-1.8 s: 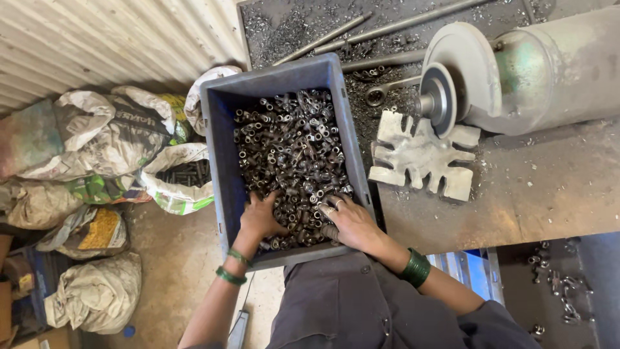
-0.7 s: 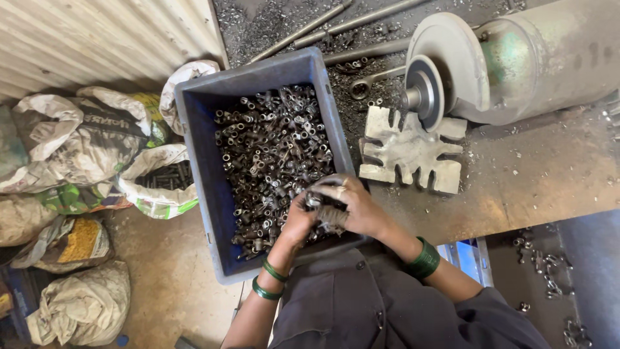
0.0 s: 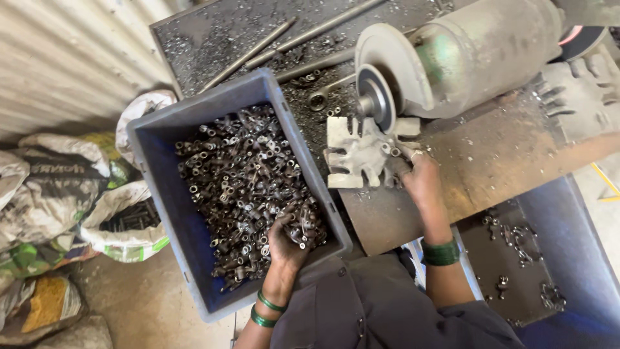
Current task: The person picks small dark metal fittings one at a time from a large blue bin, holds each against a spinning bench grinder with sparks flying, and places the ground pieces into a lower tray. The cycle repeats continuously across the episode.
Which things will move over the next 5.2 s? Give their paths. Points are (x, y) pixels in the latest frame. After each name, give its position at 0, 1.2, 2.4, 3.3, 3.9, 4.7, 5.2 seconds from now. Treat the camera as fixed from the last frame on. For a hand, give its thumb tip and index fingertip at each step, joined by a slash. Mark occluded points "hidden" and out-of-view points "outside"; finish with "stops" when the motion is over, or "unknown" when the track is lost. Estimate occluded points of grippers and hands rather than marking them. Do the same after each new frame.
small dark metal fitting: (391, 150) (391, 136) hidden hidden hidden hidden hidden
small dark metal fitting: hidden hidden hidden (326, 228) (401, 159) stops
left hand: (289, 217)/(295, 204) (307, 225)/(305, 210) (302, 218)/(314, 208) (310, 226)/(304, 212) (324, 314)/(330, 276) outside outside
right hand: (392, 160)/(397, 143) (392, 143)/(400, 137) (501, 214)/(500, 199) (323, 238)/(329, 222) (389, 165)/(403, 152) (406, 171)/(409, 159) (409, 170)/(409, 155)

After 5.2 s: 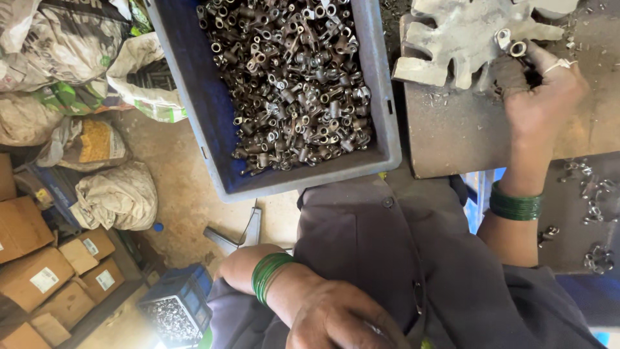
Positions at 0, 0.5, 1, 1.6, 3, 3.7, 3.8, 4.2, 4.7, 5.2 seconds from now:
small dark metal fitting: (512, 45) (512, 41) (500, 55) (501, 52) (502, 4) hidden hidden hidden hidden hidden
handful of dark metal fittings: hidden hidden hidden hidden hidden (323, 100) (318, 100) (338, 114) (358, 127) (349, 114)
small dark metal fitting: hidden hidden hidden hidden hidden hidden hidden hidden (412, 91) (520, 41)
left hand: (350, 343)/outside (326, 166)/(311, 131) (342, 140)/(327, 90) (404, 93)/(406, 48) (334, 126)/(332, 88) (327, 112)/(317, 92) (325, 110)/(315, 90) (314, 101)/(341, 118) (356, 116)/(377, 110) (340, 111)/(354, 94)
right hand: (512, 68)/(523, 43) (508, 61)/(519, 48) (497, 68)/(511, 53) (499, 65)/(515, 51) (503, 18)/(523, 9) (574, 118)/(586, 88) outside (402, 121)/(402, 109) (408, 106)/(408, 81) (491, 55)/(532, 37)

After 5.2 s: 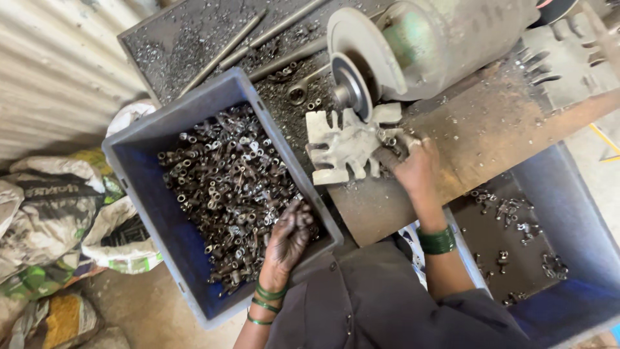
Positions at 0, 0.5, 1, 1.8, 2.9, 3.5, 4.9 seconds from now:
small dark metal fitting: (389, 140) (376, 132) (372, 123) (392, 135) hidden hidden hidden
small dark metal fitting: hidden hidden hidden hidden (323, 211) (374, 141) (371, 120)
left hand: (293, 217)/(301, 201) (290, 211)/(293, 199) (281, 214)/(290, 208) (291, 211)/(299, 205) (317, 202)/(320, 207) (262, 192)/(248, 175) (230, 198)/(221, 186)
right hand: (377, 152)/(395, 136) (375, 144)/(385, 134) (375, 131)/(386, 124) (394, 144)/(400, 141) (324, 219)/(325, 201) (362, 156)/(365, 140) (377, 127)/(385, 121)

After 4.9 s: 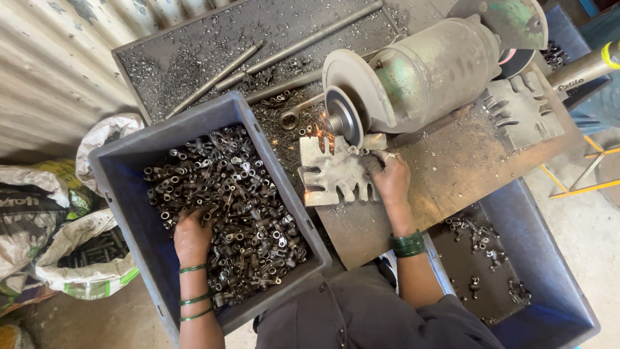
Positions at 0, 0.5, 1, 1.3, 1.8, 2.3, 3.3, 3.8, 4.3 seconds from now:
small dark metal fitting: (359, 151) (369, 161) (359, 152) (361, 156) hidden hidden hidden hidden hidden
handful of dark metal fittings: hidden (196, 203) (200, 212) (205, 214) (243, 221) (300, 234) hidden hidden hidden
small dark metal fitting: hidden hidden hidden hidden hidden (311, 225) (360, 157) stops
left hand: (214, 220)/(206, 207) (192, 202)/(193, 197) (186, 201)/(195, 200) (190, 198)/(200, 204) (231, 201)/(255, 210) (303, 214)/(310, 226) (270, 211)/(275, 200) (255, 212)/(263, 206) (258, 207)/(273, 204)
right hand: (365, 157)/(372, 152) (370, 171)/(376, 167) (363, 161)/(371, 157) (365, 166)/(372, 164) (505, 203)/(505, 202) (318, 234)/(318, 220) (360, 168)/(369, 160) (363, 160)/(371, 153) (360, 164)/(369, 158)

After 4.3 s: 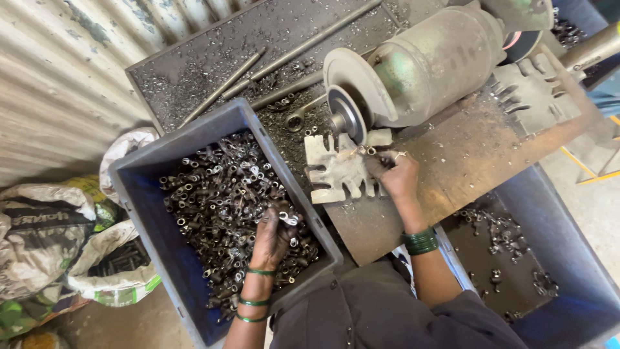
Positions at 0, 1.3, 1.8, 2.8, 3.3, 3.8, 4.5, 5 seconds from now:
small dark metal fitting: (288, 218) (356, 213) (394, 162) (391, 164) (372, 160) (372, 149) (367, 146) (384, 168)
left hand: (270, 208)/(285, 204) (341, 231)/(355, 214) (324, 210)/(316, 186) (327, 207)/(324, 195) (270, 199)/(250, 183) (249, 191)/(241, 185) (240, 203)/(242, 190) (211, 194)/(213, 185)
right hand: (368, 160)/(377, 153) (354, 226)/(354, 206) (394, 173)/(395, 162) (392, 169)/(398, 158) (375, 171)/(381, 160) (374, 157)/(381, 151) (372, 154)/(379, 147) (393, 177)/(393, 167)

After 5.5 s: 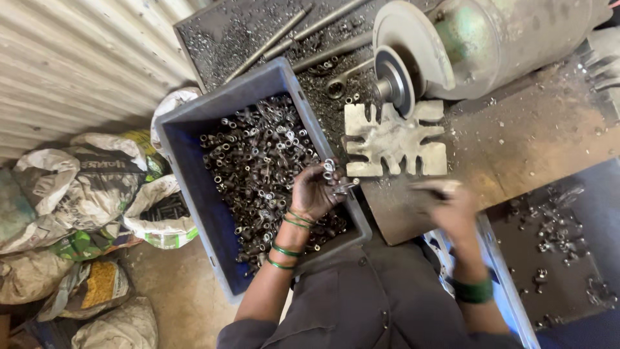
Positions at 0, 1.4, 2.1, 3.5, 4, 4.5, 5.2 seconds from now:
small dark metal fitting: (330, 170) (424, 138) (430, 144) (408, 118) (412, 124) (515, 185) hidden
small dark metal fitting: (343, 185) (343, 186) (347, 183) (313, 168) (316, 170) (304, 177) (329, 195)
left hand: (319, 165)/(334, 165) (351, 186)/(342, 172) (354, 184)/(346, 162) (324, 174)/(317, 165) (328, 174)/(320, 164) (318, 181)/(313, 171) (336, 203)/(332, 193)
right hand: (425, 197)/(420, 185) (430, 147)/(437, 137) (437, 153)/(443, 145) (416, 125)/(422, 118) (416, 135)/(426, 128) (538, 196)/(546, 179) (375, 198)/(378, 190)

